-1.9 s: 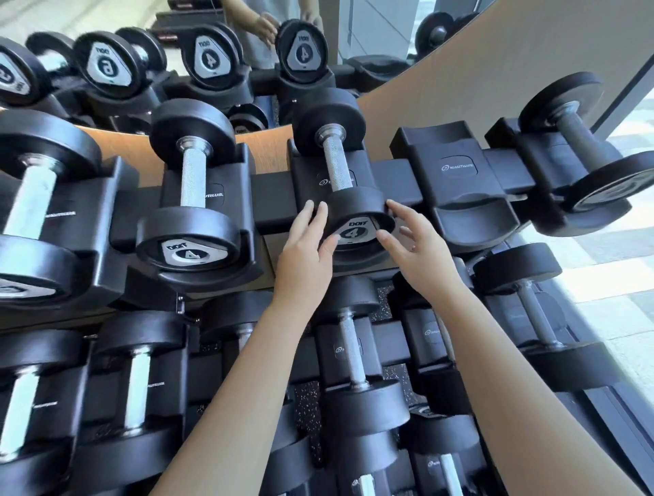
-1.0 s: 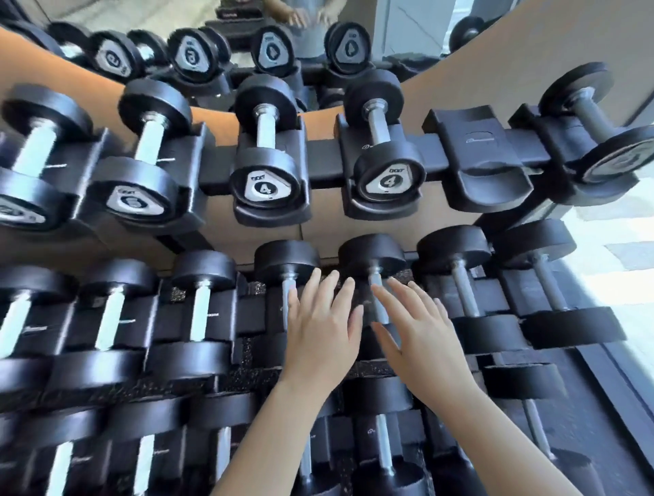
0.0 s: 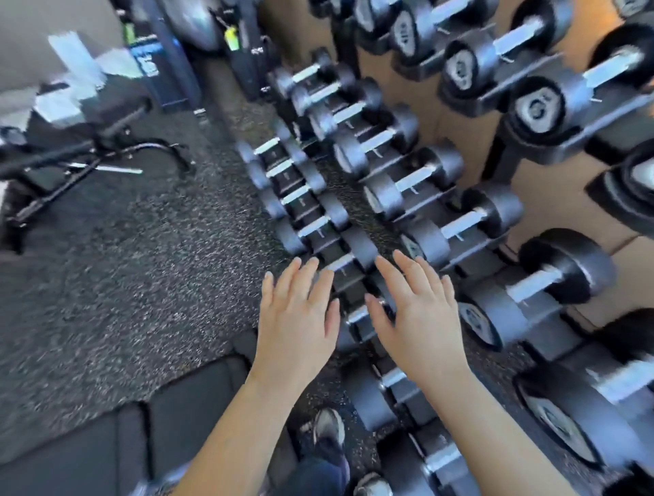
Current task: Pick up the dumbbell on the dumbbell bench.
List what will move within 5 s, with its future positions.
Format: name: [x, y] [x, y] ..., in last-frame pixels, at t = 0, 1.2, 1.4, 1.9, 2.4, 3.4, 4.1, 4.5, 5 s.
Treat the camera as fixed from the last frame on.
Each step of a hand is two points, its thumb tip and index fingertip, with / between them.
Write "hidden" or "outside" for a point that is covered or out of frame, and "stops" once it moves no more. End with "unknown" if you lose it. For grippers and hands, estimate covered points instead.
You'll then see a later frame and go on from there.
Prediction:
left hand: [333, 301]/[324, 276] [153, 199]/[146, 192] [136, 165]/[126, 158] [106, 96]/[96, 90] [32, 106]/[19, 99] outside outside outside outside
right hand: [371, 294]/[382, 263] [174, 184]/[176, 168] [157, 143]/[157, 128] [115, 77]/[114, 71] [48, 95]/[40, 83] outside outside outside outside

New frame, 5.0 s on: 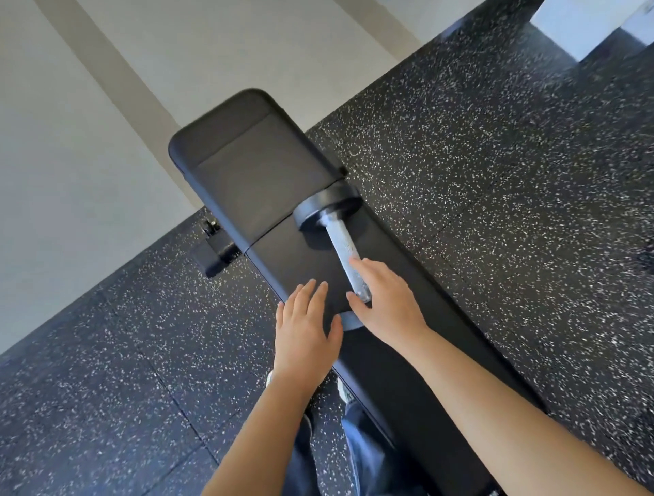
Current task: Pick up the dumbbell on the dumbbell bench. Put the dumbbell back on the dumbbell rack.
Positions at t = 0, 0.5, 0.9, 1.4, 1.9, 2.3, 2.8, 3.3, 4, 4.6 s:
small black dumbbell marked 2: [345, 254] [345, 254] [344, 257] [340, 273] [357, 291] hidden hidden hidden hidden hidden
left hand: [337, 313]/[322, 285] [362, 320]/[336, 284] [367, 320]/[338, 280] [362, 342]/[353, 315] [374, 416]/[375, 364] unknown
right hand: [350, 289]/[351, 258] [347, 282]/[340, 240] [340, 277]/[321, 235] [336, 290]/[316, 249] [331, 303]/[329, 244] [244, 404]/[231, 173] unknown

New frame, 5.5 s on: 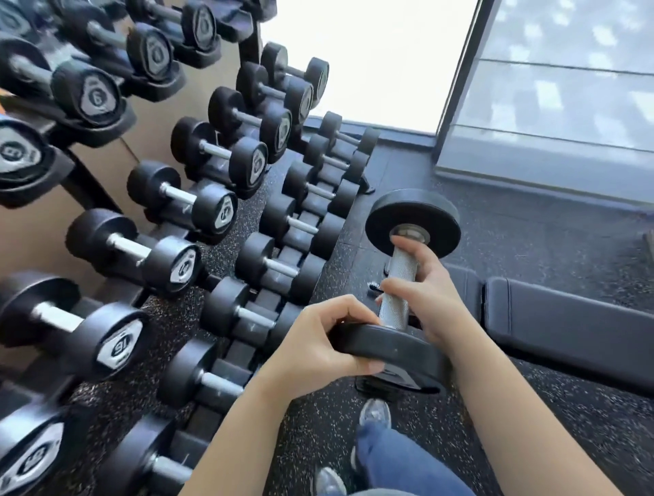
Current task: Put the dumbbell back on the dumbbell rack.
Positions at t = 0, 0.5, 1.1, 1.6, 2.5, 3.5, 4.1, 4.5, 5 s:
small black dumbbell marked 2: [400, 281] [415, 187] [364, 99] [349, 75] [368, 6] [308, 1] outside outside outside
left hand: [385, 366]/[382, 332] [407, 230]/[406, 207] [351, 120]/[352, 108] [337, 95]/[338, 79] [374, 10]/outside [320, 0]/outside outside outside outside
right hand: [380, 285]/[386, 237] [397, 202]/[404, 163] [356, 117]/[360, 90] [344, 95]/[348, 67] [362, 26]/[361, 6] [306, 21]/[298, 8] [276, 3]/outside outside outside

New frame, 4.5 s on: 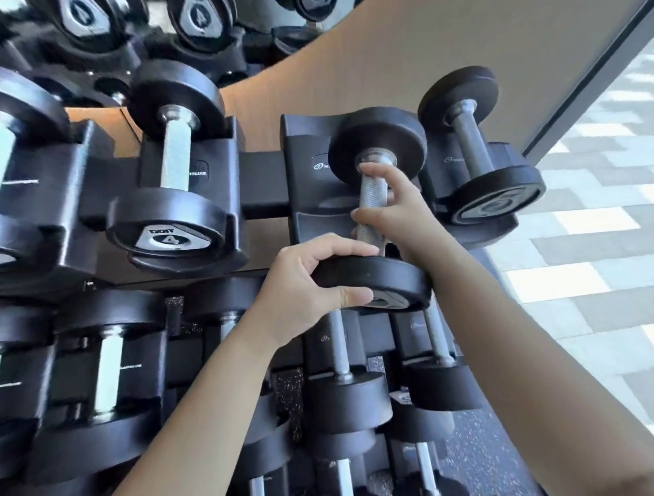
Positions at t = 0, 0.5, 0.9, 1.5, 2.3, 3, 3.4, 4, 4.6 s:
small black dumbbell marked 2: [373, 207] [343, 161] [331, 146] [330, 146] [336, 153] [338, 150] [332, 149] [338, 148] [333, 153]
left hand: [380, 295]/[386, 247] [355, 239]/[354, 208] [348, 204]/[347, 172] [346, 206]/[344, 173] [336, 210]/[336, 179] [341, 212]/[338, 171] [326, 208]/[328, 172] [345, 207]/[343, 168] [322, 209]/[325, 174]
right hand: [349, 214]/[355, 164] [329, 171]/[326, 129] [320, 157]/[313, 120] [334, 172]/[321, 159] [374, 214]/[374, 185] [366, 208]/[369, 168] [355, 212]/[360, 181] [361, 210]/[360, 172] [356, 218]/[367, 194]

